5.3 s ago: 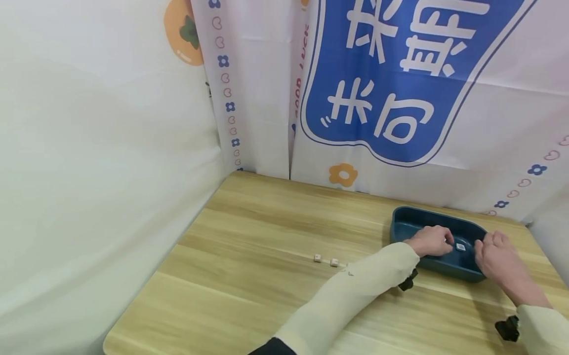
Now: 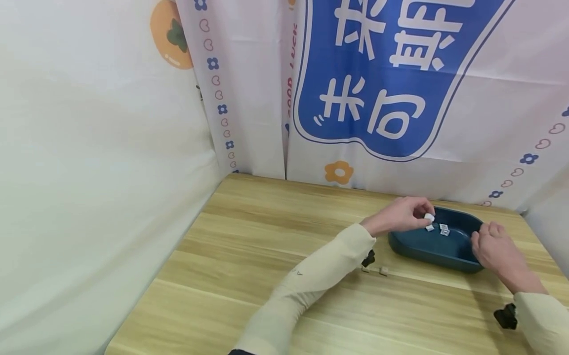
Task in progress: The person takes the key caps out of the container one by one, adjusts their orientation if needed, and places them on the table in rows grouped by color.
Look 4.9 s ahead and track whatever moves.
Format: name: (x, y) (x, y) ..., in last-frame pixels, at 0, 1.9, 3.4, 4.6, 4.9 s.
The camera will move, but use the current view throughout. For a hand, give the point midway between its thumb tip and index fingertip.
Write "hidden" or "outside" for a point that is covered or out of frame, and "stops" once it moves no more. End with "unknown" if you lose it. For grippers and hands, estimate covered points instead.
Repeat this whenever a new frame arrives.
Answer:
white key cap: (429, 218) (360, 237) (326, 271) stops
left hand: (424, 219) (351, 239) (318, 273) (349, 249) (369, 246)

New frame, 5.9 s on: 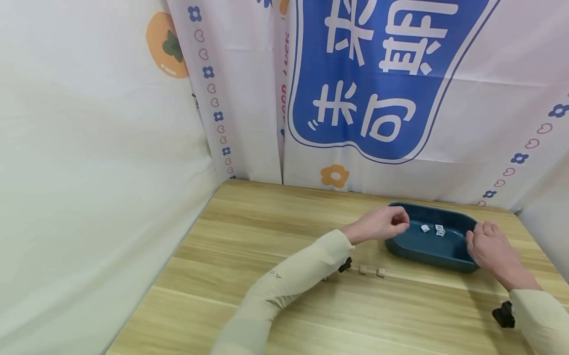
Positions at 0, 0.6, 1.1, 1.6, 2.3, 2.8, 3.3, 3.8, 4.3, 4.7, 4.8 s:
left hand: (400, 226) (410, 220) (418, 220) (418, 225) (417, 227) (417, 225) (419, 229) (418, 230) (415, 229) stops

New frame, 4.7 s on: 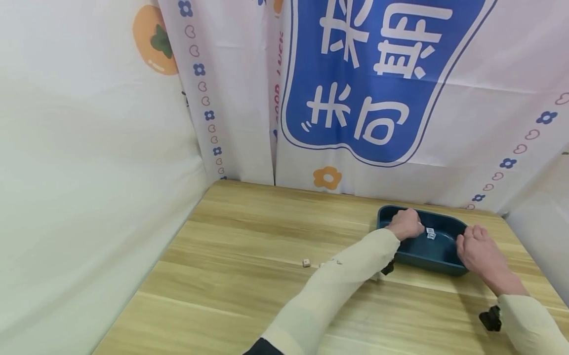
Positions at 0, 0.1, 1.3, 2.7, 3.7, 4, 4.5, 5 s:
white key cap: hidden hidden (402, 211) (374, 226) (345, 245) (339, 252) (336, 267) (334, 273)
left hand: (407, 228) (408, 228) (397, 215) (367, 228) (338, 248) (333, 255) (329, 269) (326, 275)

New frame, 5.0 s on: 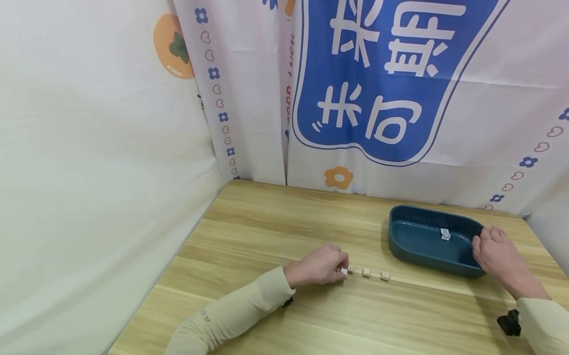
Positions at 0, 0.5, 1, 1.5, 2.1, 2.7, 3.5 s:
left hand: (337, 274) (335, 280) (335, 282) (345, 273) (366, 264) (387, 259) (414, 247)

